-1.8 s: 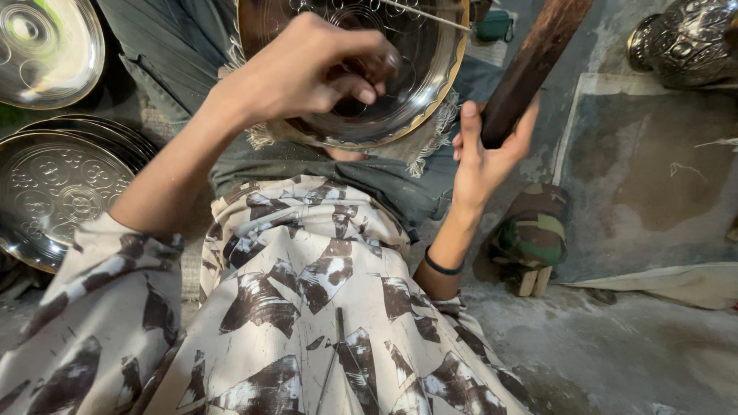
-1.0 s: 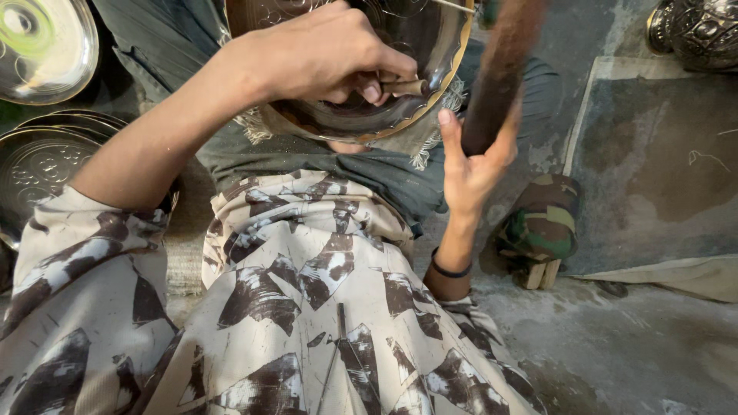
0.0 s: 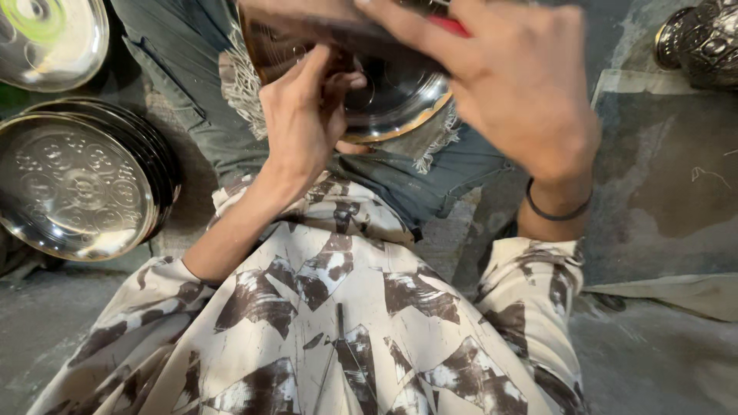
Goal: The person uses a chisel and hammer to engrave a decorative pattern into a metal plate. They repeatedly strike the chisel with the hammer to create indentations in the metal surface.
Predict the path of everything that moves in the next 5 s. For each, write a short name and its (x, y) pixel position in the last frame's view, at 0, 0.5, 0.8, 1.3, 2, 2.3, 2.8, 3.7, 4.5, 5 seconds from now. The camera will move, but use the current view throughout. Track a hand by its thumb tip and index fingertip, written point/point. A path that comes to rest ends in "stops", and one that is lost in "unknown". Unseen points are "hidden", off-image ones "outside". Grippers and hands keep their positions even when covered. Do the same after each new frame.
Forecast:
dark wooden hammer stick: (340, 21) (421, 16) (354, 22) (479, 67) (487, 108) (521, 121) (485, 128) (431, 81) (462, 21) (350, 17)
small metal chisel: (334, 60) (338, 47) (338, 54) (401, 75) (401, 109) (399, 116) (398, 112) (394, 80) (371, 41) (342, 56)
left hand: (334, 80)/(346, 54) (340, 71)/(338, 38) (339, 70)/(349, 55) (366, 86)/(404, 69) (376, 108)/(402, 105) (374, 107)/(412, 113) (376, 105)/(404, 104) (370, 87)/(404, 73) (349, 66)/(359, 48) (343, 68)/(344, 51)
right hand: (453, 47)/outside (437, 45)/outside (434, 57)/outside (453, 110)/(492, 60) (438, 150)/(510, 126) (450, 155)/(520, 144) (423, 159)/(478, 136) (440, 128)/(490, 85) (440, 59)/(435, 0) (420, 59)/outside

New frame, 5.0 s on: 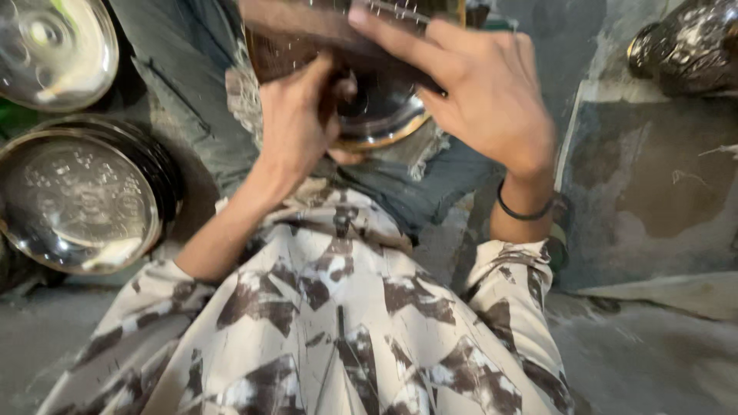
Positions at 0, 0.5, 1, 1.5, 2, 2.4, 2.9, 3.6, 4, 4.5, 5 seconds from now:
dark wooden hammer stick: (344, 37) (320, 37) (483, 51) (493, 72) (485, 54) (419, 56) (437, 60) (440, 83) (530, 100) (491, 118) (409, 131)
small metal chisel: (337, 74) (324, 81) (335, 61) (372, 59) (373, 56) (368, 65) (374, 68) (376, 80) (383, 91) (384, 109) (374, 123)
left hand: (337, 85)/(338, 69) (340, 84)/(328, 53) (344, 83)/(339, 48) (343, 85)/(367, 55) (331, 86)/(364, 58) (350, 86)/(364, 64) (354, 87)/(364, 66) (333, 110)/(377, 71) (332, 108)/(383, 75) (357, 116)/(391, 101) (346, 118)/(391, 116)
right hand: (410, 74)/outside (390, 53)/outside (476, 89)/(505, 15) (454, 113)/(513, 56) (442, 79)/(513, 18) (437, 81)/(482, 31) (456, 98)/(496, 34) (437, 132)/(483, 87) (449, 144)/(520, 112) (427, 153)/(482, 125) (404, 155)/(441, 130)

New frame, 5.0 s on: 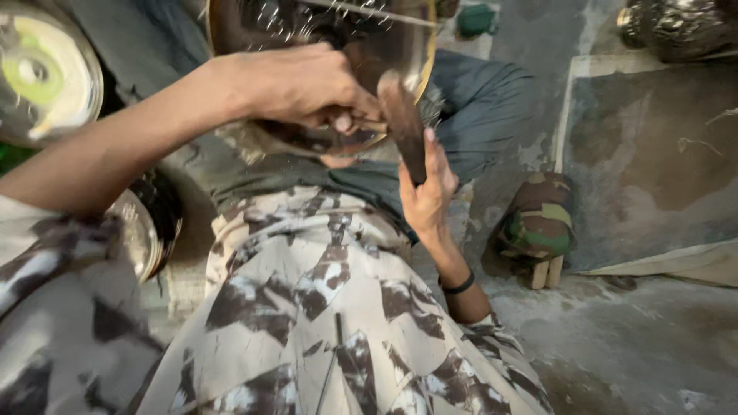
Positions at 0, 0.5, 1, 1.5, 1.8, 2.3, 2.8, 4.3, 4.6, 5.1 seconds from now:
dark wooden hammer stick: (404, 127) (480, 127) (478, 120) (471, 114) (417, 87) (463, 41) (437, 39) hidden (353, 44) (426, 42)
small metal chisel: (367, 123) (373, 100) (378, 118) (380, 110) (375, 92) (368, 65) (355, 59) (327, 58) (327, 67) (343, 53)
left hand: (338, 121)/(383, 115) (330, 101)/(386, 94) (357, 113)/(403, 111) (367, 102)/(418, 98) (356, 102)/(374, 87) (339, 93)/(361, 63) (342, 85)/(350, 61) (331, 85)/(319, 49) (328, 89)/(331, 62) (337, 82)/(337, 56)
right hand: (401, 152)/(435, 123) (425, 145)/(486, 126) (436, 133)/(488, 119) (424, 141)/(457, 107) (440, 121)/(466, 82) (439, 59)/outside (428, 71)/(418, 17) unknown

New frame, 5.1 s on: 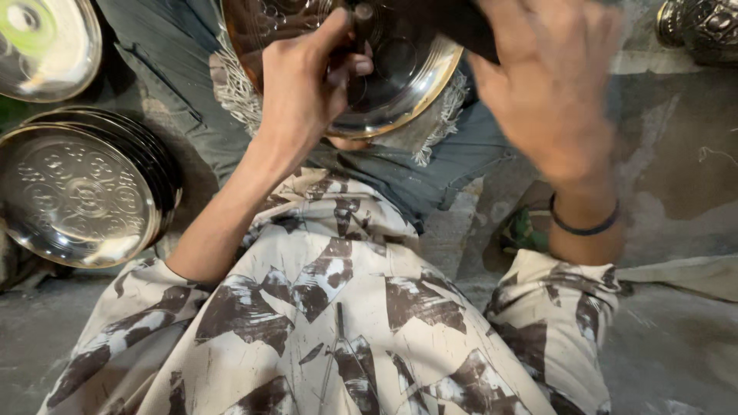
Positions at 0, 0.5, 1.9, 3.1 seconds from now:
dark wooden hammer stick: (450, 21) (442, 37) (453, 112) (521, 111)
small metal chisel: (360, 25) (371, 41) (395, 85) (398, 88)
left hand: (350, 56)/(353, 28) (354, 66)/(374, 41) (373, 88)/(393, 83) (375, 83)/(446, 77)
right hand: (477, 57)/outside (473, 79)/(483, 29) (427, 137)/(478, 114) (441, 127)/(494, 94)

